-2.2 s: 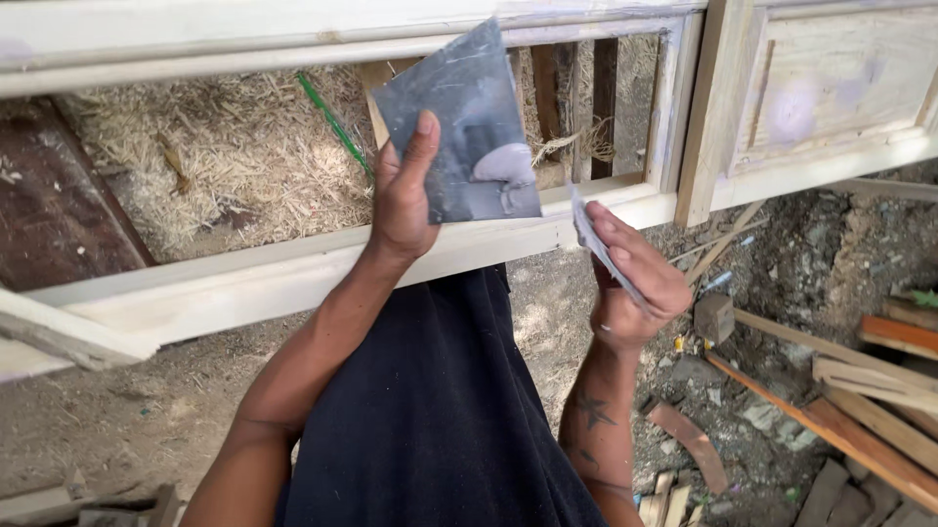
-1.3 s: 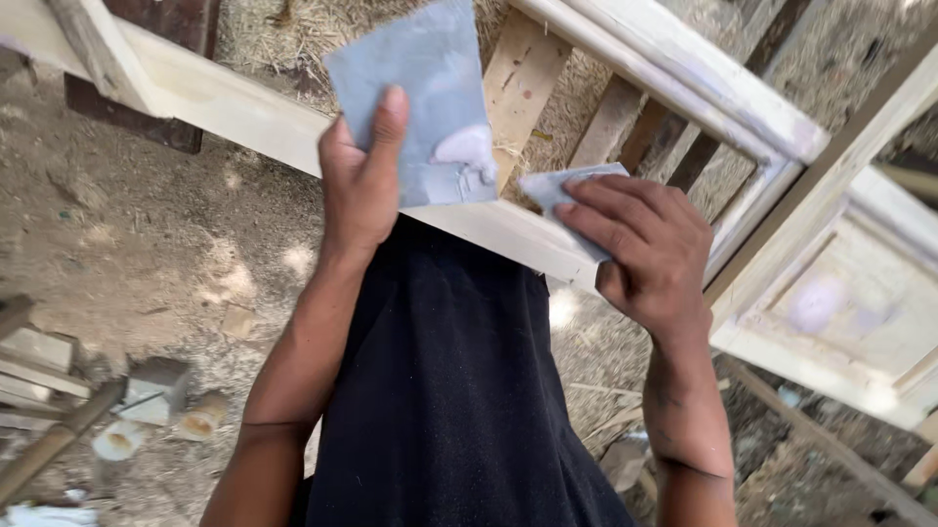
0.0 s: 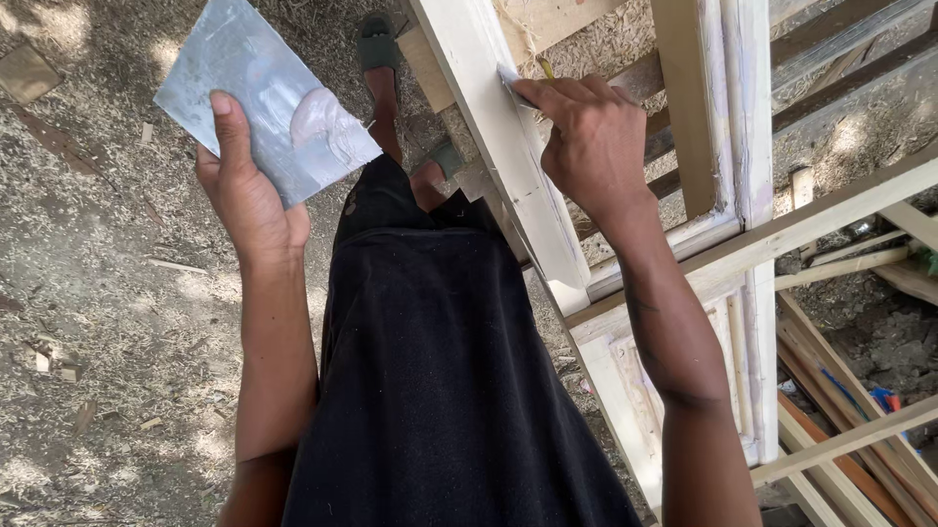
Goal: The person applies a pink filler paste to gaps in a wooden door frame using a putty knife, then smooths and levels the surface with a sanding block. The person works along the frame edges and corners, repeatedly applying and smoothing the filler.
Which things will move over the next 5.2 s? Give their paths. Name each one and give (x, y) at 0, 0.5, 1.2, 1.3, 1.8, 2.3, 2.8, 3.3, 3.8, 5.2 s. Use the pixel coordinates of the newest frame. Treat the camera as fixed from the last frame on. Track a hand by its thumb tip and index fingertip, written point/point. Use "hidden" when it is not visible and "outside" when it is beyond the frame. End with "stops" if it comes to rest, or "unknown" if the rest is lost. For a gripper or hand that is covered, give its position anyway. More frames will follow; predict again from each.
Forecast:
large metal plate with pink filler: (264, 102) (281, 102) (384, 119) (370, 116) (332, 93) (348, 81) (312, 83) (323, 97) (317, 113) (351, 82)
small metal putty scraper: (519, 88) (554, 170) (579, 126) (566, 113) (546, 94) (541, 112) (580, 140) (577, 171) (603, 204) (580, 167)
left hand: (221, 107)/(232, 80) (242, 106)/(251, 78) (351, 134)/(364, 98) (334, 136)/(345, 98) (297, 107)/(304, 77) (313, 88)/(325, 70) (269, 99)/(278, 70) (283, 113)/(287, 84) (276, 123)/(280, 92) (319, 95)/(300, 66)
right hand: (579, 110)/(523, 87) (605, 195)/(553, 168) (588, 139)/(588, 108) (576, 121)/(577, 93) (557, 106)/(554, 71) (561, 123)/(549, 91) (585, 147)/(587, 124) (583, 181)/(583, 156) (610, 215)/(611, 188) (589, 179)/(586, 156)

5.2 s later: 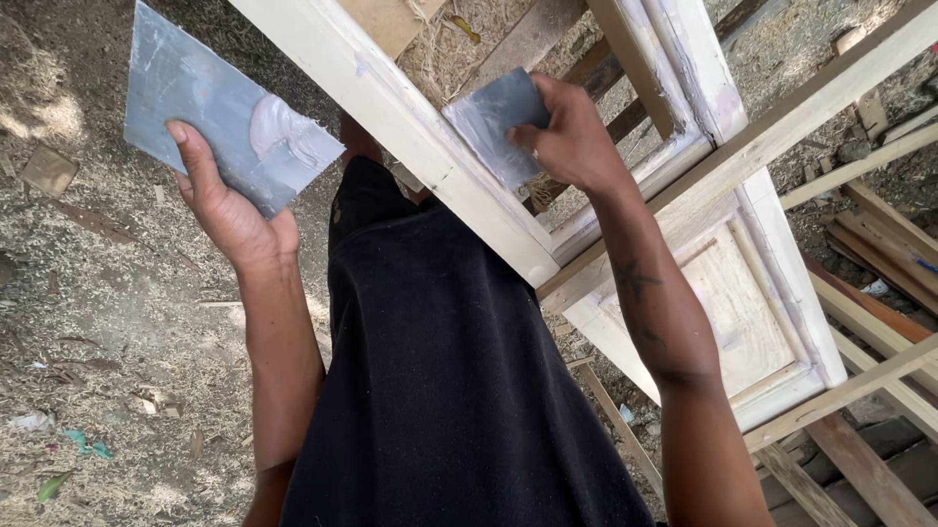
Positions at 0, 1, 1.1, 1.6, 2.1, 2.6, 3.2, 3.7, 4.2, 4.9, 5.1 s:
large metal plate with pink filler: (224, 114) (227, 111) (234, 107) (292, 104) (436, 124) (387, 126) (349, 115) (330, 97) (316, 107) (329, 107) (362, 110)
small metal putty scraper: (500, 127) (503, 156) (530, 176) (538, 209) (558, 240) (557, 235) (523, 229) (557, 240) (539, 211) (578, 205) (587, 202)
left hand: (177, 142)/(178, 112) (184, 141)/(190, 107) (189, 134)/(190, 101) (252, 124)/(254, 88) (406, 134)/(430, 128) (352, 120)/(383, 95) (310, 110)/(328, 79) (296, 94)/(301, 60) (277, 109)/(279, 69) (292, 110)/(298, 72) (322, 111)/(342, 75)
right hand: (513, 138)/(504, 114) (517, 169)/(508, 145) (545, 189)/(538, 167) (550, 217)/(549, 201) (546, 300)/(545, 253) (586, 254)/(571, 227) (554, 265)/(532, 233) (570, 256)/(564, 229) (555, 226)/(550, 201) (585, 211)/(578, 194) (595, 215)/(601, 193)

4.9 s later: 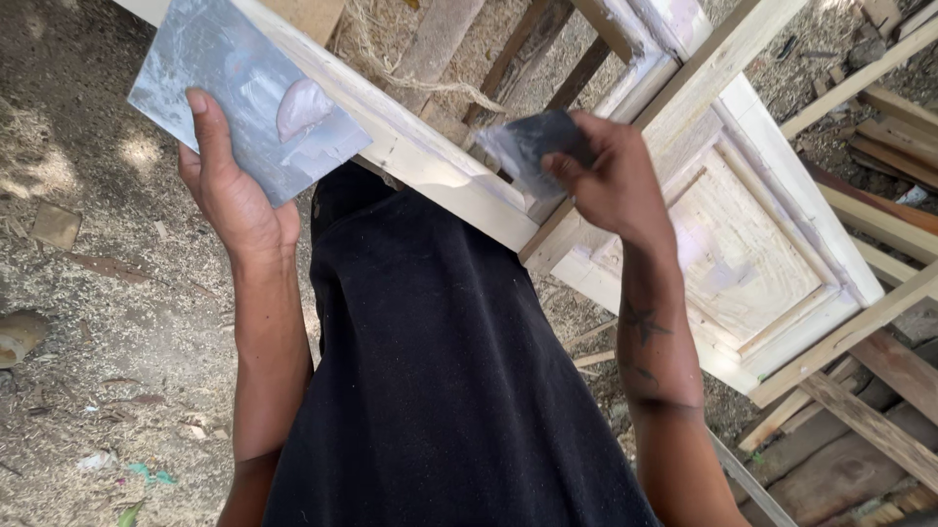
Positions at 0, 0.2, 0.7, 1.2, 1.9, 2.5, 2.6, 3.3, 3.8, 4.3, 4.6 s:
large metal plate with pink filler: (246, 98) (279, 94) (350, 105) (345, 84) (261, 121) (225, 119) (222, 113) (274, 78) (278, 60) (239, 55) (246, 70)
small metal putty scraper: (535, 152) (536, 144) (490, 199) (476, 256) (533, 177) (488, 189) (485, 198) (493, 205) (492, 207) (498, 173) (527, 161)
left hand: (199, 106)/(210, 68) (228, 101)/(253, 62) (295, 123)/(334, 80) (310, 104)/(357, 100) (187, 97)/(239, 102) (184, 127)/(211, 92) (180, 123)/(200, 91) (239, 69)/(244, 47) (246, 43)/(253, 30) (202, 40)/(196, 19) (210, 68)/(225, 47)
right hand: (544, 158)/(532, 140) (548, 157)/(548, 132) (492, 240)/(495, 236) (469, 293)/(454, 294) (549, 195)/(549, 180) (487, 231)/(474, 176) (478, 236)/(470, 183) (480, 241)/(479, 186) (483, 240)/(480, 184) (513, 233)/(508, 177) (547, 179)/(544, 155)

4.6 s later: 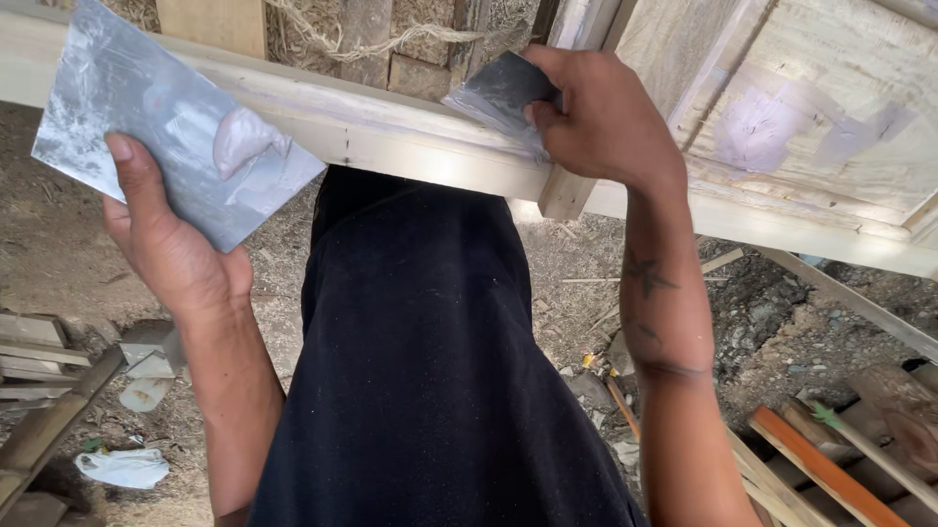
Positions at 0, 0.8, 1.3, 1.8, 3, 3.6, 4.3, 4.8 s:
large metal plate with pink filler: (164, 129) (163, 167) (158, 155) (168, 148) (204, 144) (204, 153) (206, 167) (202, 157)
small metal putty scraper: (501, 98) (483, 103) (500, 103) (494, 116) (483, 189) (499, 194) (493, 199) (501, 70)
left hand: (116, 149)/(145, 112) (118, 194)/(140, 153) (112, 181)/(131, 135) (122, 177)/(139, 134) (158, 157)/(169, 122) (154, 170)/(173, 131) (162, 190)/(181, 152) (155, 175)/(171, 129)
right hand: (534, 110)/(520, 82) (503, 103)/(488, 87) (537, 109)/(513, 88) (527, 126)/(511, 108) (516, 226)/(468, 195) (537, 216)/(482, 203) (563, 180)/(503, 193) (527, 73)/(528, 50)

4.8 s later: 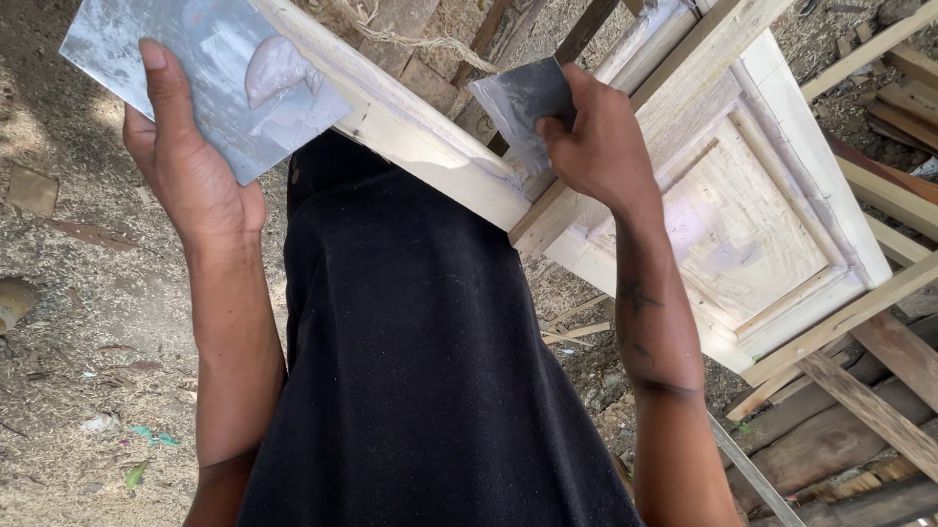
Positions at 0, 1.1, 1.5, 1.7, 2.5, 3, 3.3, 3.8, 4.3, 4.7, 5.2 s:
large metal plate with pink filler: (208, 70) (210, 75) (204, 77) (194, 76) (241, 71) outside outside outside outside outside outside
small metal putty scraper: (523, 111) (487, 146) (514, 128) (513, 130) (354, 131) (325, 142) (376, 102) (253, 35) outside (94, 152) (35, 188)
left hand: (156, 67)/(174, 26) (162, 82)/(171, 44) (154, 81)/(165, 40) (143, 83)/(155, 45) (169, 80)/(247, 69) (117, 10)/(213, 23) outside outside outside outside/(10, 102) outside
right hand: (545, 122)/(550, 104) (518, 160)/(512, 140) (541, 139)/(536, 123) (538, 142)/(535, 122) (419, 149)/(337, 126) (417, 144)/(324, 126) (386, 114)/(366, 109) (297, 48)/(232, 32) outside (223, 164)/(50, 154) (174, 199)/outside

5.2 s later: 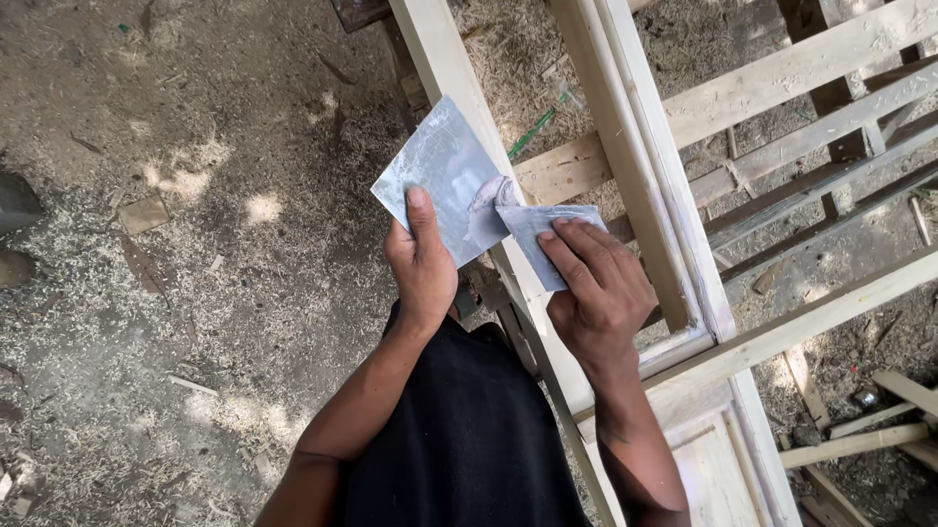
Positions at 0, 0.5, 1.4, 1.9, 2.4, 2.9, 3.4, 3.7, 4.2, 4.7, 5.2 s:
large metal plate with pink filler: (446, 181) (422, 178) outside outside outside outside outside outside outside outside outside
small metal putty scraper: (551, 240) (497, 250) outside outside outside outside (473, 27) (469, 28) (447, 9) outside outside
left hand: (414, 200)/(447, 203) (386, 191)/(418, 195) outside outside outside outside outside outside outside outside outside
right hand: (577, 268)/(547, 234) (541, 259)/(510, 244) outside outside outside outside (477, 31)/(480, 28) (474, 35)/(478, 34) (455, 10)/(452, 12) outside outside

